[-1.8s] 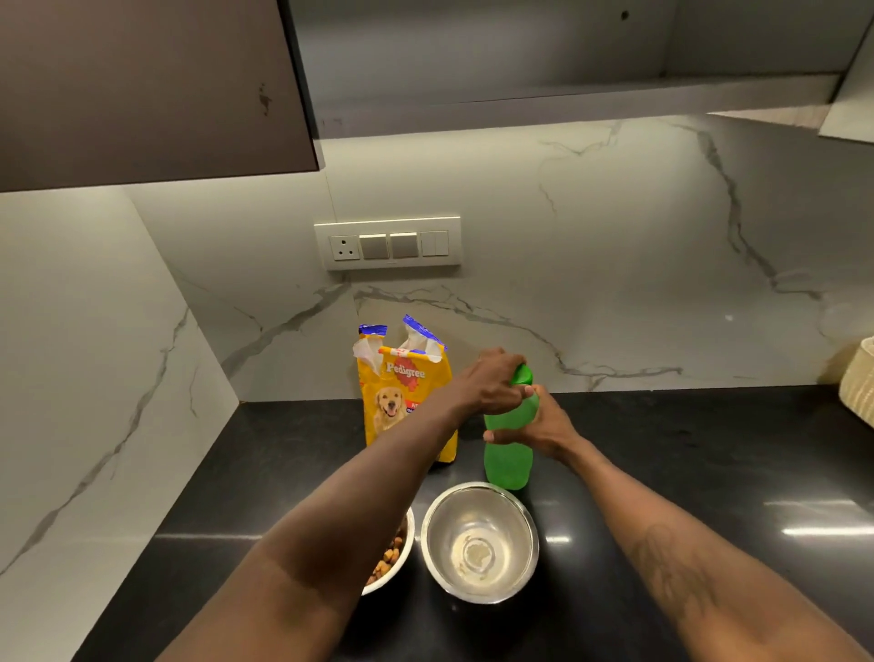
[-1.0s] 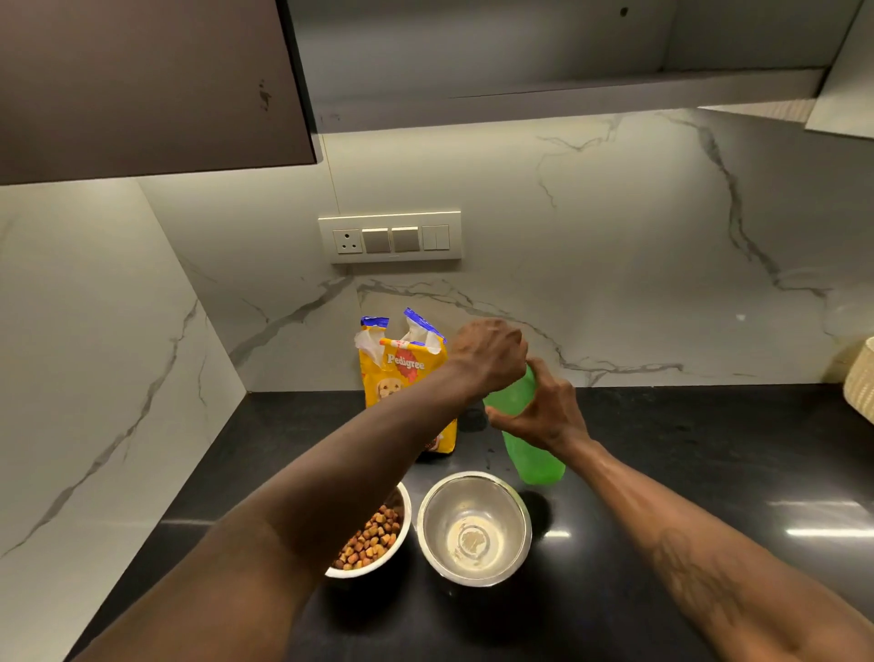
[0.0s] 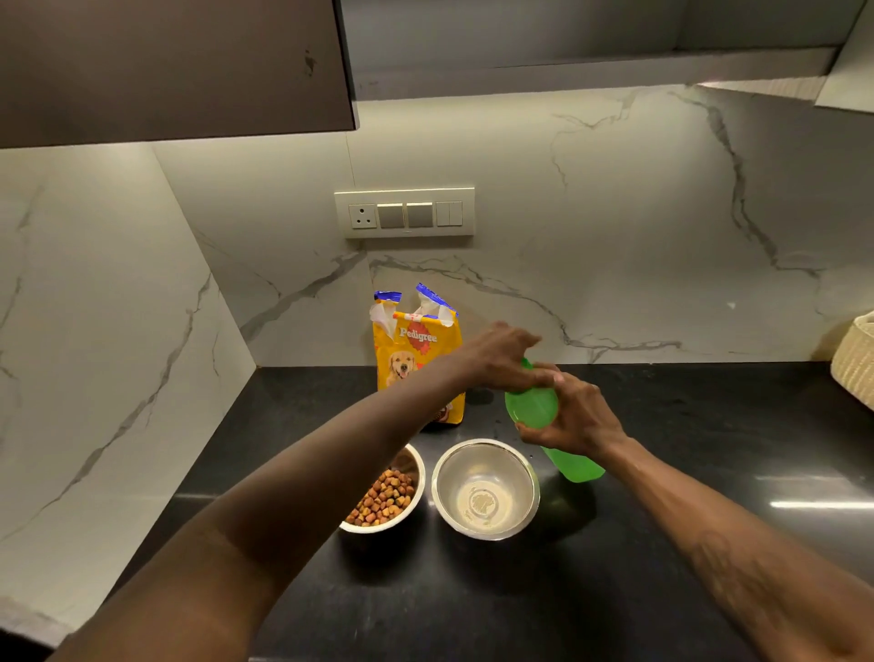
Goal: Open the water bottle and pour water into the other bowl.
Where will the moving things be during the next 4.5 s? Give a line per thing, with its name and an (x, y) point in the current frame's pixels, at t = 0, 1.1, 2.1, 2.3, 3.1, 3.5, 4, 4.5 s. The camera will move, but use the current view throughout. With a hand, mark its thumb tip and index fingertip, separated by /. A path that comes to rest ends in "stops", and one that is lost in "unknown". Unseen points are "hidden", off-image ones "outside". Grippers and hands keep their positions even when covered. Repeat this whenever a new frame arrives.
green plastic water bottle: (550, 424) (559, 451) (552, 453) (558, 464) (575, 465) (583, 461) (590, 462) (595, 463)
green bottle cap: (524, 366) (520, 403) (483, 399) (465, 413) (451, 427) stops
left hand: (550, 380)/(524, 360) (537, 383)/(505, 393) (500, 382)/(472, 393) (484, 397)/(458, 404) (471, 418)/(452, 416) stops
right hand: (520, 429)/(532, 365) (527, 456)/(540, 383) (516, 470)/(528, 394) (520, 483)/(530, 404) (543, 487)/(530, 411) (548, 489)/(531, 413) (555, 492)/(534, 417) (562, 494)/(536, 421)

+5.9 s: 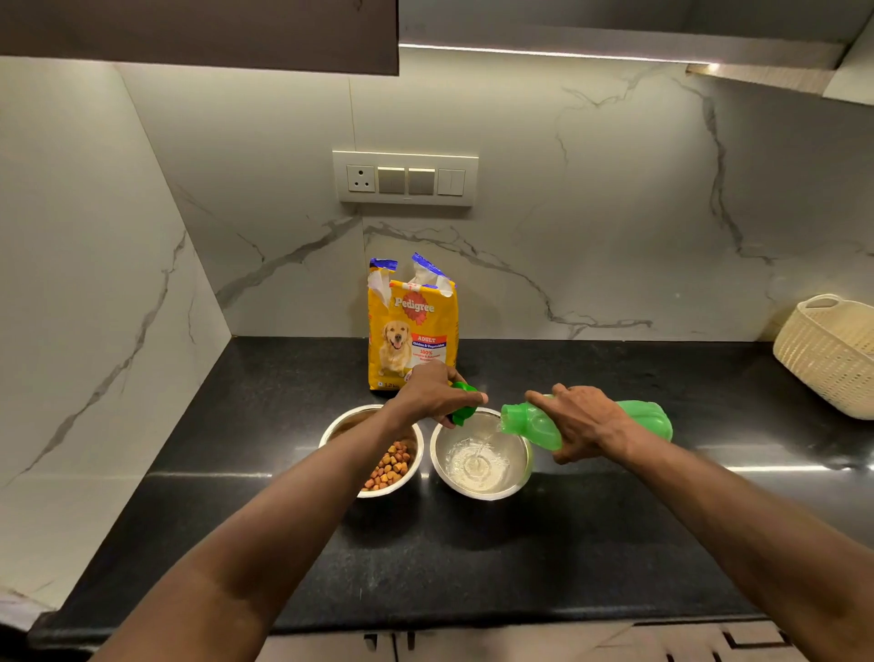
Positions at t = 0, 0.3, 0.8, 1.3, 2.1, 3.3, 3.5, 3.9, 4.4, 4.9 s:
green plastic water bottle: (586, 422) (583, 423) (582, 422) (587, 421) (593, 420) (589, 410) (587, 409) (587, 406) (584, 401) (586, 398)
right hand: (555, 452)/(529, 387) (555, 455)/(528, 392) (551, 453)/(522, 387) (555, 453)/(527, 388) (563, 454)/(533, 386) (558, 448)/(528, 381) (557, 447)/(526, 378) (556, 443)/(526, 374) stops

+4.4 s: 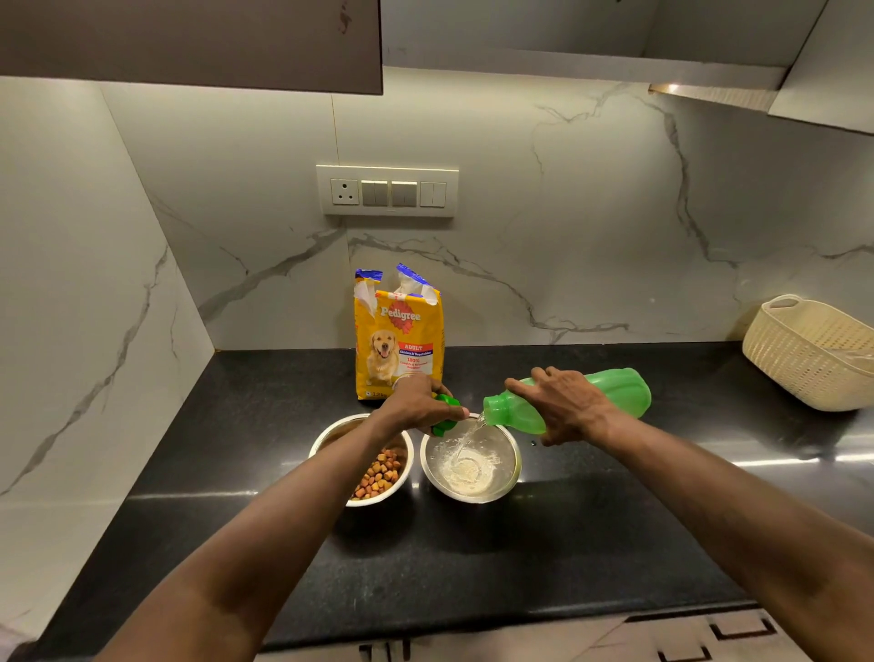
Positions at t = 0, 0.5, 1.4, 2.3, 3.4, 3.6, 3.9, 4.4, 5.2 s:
green plastic water bottle: (568, 401) (569, 398) (539, 416) (518, 383) (497, 367) (495, 364) (488, 360) (479, 352) (474, 349)
green bottle cap: (444, 414) (446, 414) (485, 378) (513, 325) (497, 314) (493, 308) (492, 297) (490, 291) (487, 289)
left hand: (465, 413)/(448, 407) (468, 415)/(451, 407) (506, 373)/(489, 376) (546, 303)/(510, 322) (522, 298)/(487, 306) (487, 321)/(500, 310) (520, 304)/(485, 295) (491, 303)/(495, 275) (494, 296)/(491, 277)
right hand: (541, 444)/(508, 374) (544, 440)/(509, 371) (520, 429)/(518, 361) (522, 383)/(521, 323) (498, 360)/(502, 302) (493, 360)/(497, 308) (488, 350)/(495, 302) (479, 337)/(490, 298) (473, 331)/(484, 292)

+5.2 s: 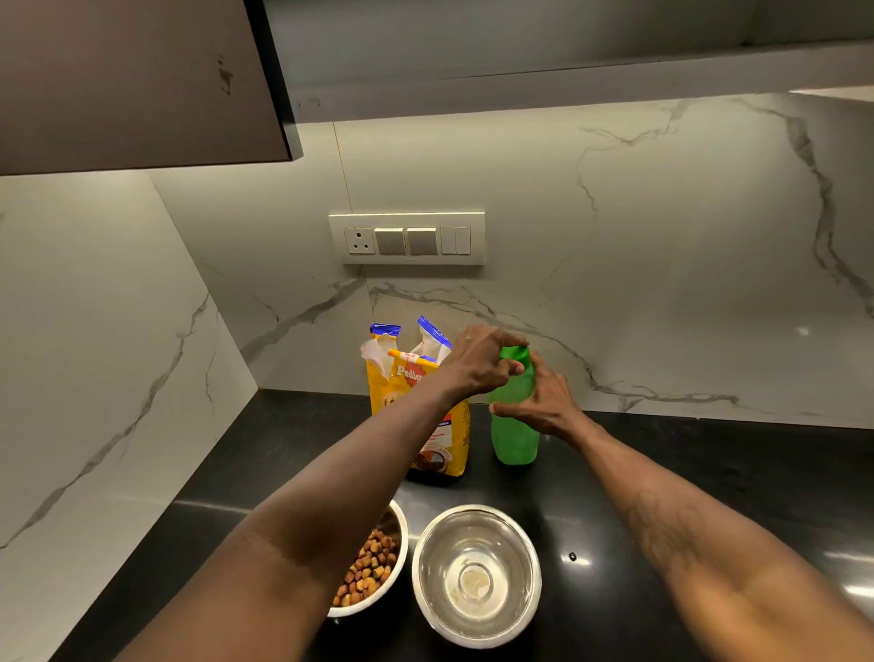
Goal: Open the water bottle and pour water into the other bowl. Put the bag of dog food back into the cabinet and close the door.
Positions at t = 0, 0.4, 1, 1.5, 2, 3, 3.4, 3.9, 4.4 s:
yellow Pedigree dog food bag: (417, 400) (417, 400) (418, 405) (420, 405) (425, 375) (522, 323) (561, 99) outside outside
left hand: (520, 366)/(521, 340) (509, 380)/(513, 337) (364, 374)/(344, 349) (381, 391)/(379, 394) (364, 348)/(364, 364) (378, 235)/(367, 258) outside outside outside
right hand: (494, 406)/(515, 355) (493, 407)/(524, 349) (451, 364)/(454, 354) (454, 413)/(451, 412) (477, 360)/(468, 366) (713, 224)/(673, 232) outside outside outside

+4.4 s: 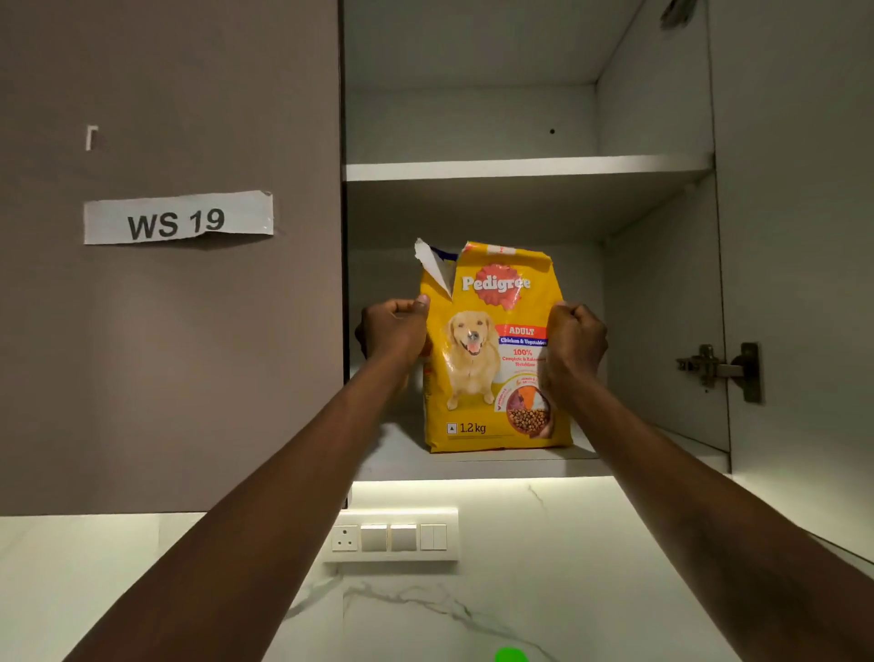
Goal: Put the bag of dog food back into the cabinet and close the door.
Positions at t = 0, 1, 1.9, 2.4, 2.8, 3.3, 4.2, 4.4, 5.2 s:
brown cabinet door with task sheet: (799, 259) (799, 259) (799, 259) outside outside (700, 169) (572, 268) (568, 273) (563, 289)
left hand: (423, 290)/(422, 307) (532, 372)/(473, 344) unknown
right hand: (566, 304)/(552, 313) (646, 327)/(666, 316) unknown

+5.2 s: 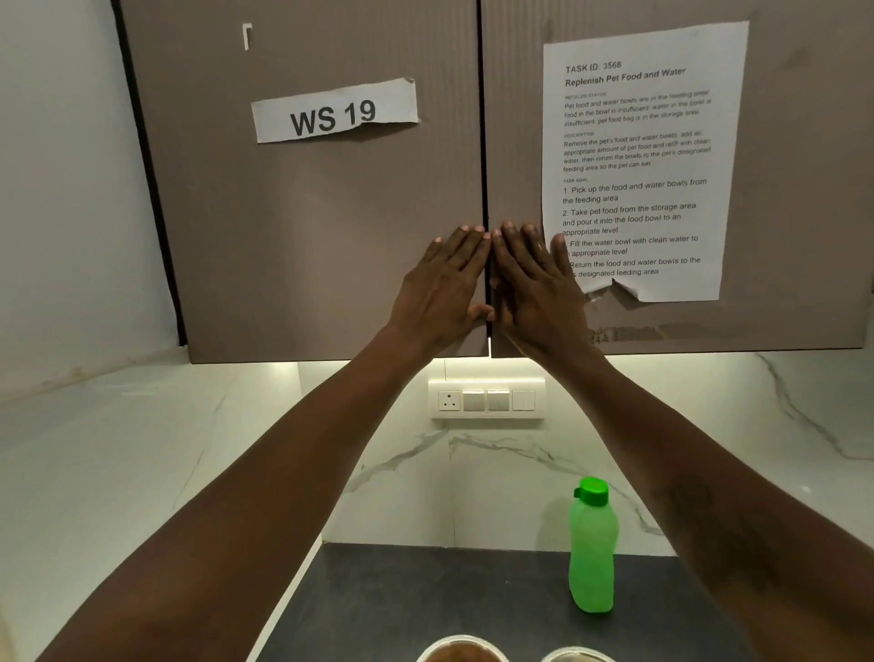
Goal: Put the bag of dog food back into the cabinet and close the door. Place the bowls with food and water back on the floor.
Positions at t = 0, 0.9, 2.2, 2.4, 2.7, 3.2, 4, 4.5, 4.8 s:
brown cabinet door with task sheet: (679, 164) (633, 321) (633, 321) (633, 321) hidden hidden hidden hidden hidden
steel bowl of kibble: (462, 652) (462, 652) outside outside outside outside hidden hidden hidden
steel water bowl: (578, 657) (578, 657) outside outside outside outside outside outside outside
left hand: (494, 307)/(480, 234) (449, 566)/(437, 506) outside outside outside unknown
right hand: (501, 277)/(504, 232) (550, 545)/(536, 525) outside outside outside outside outside outside outside

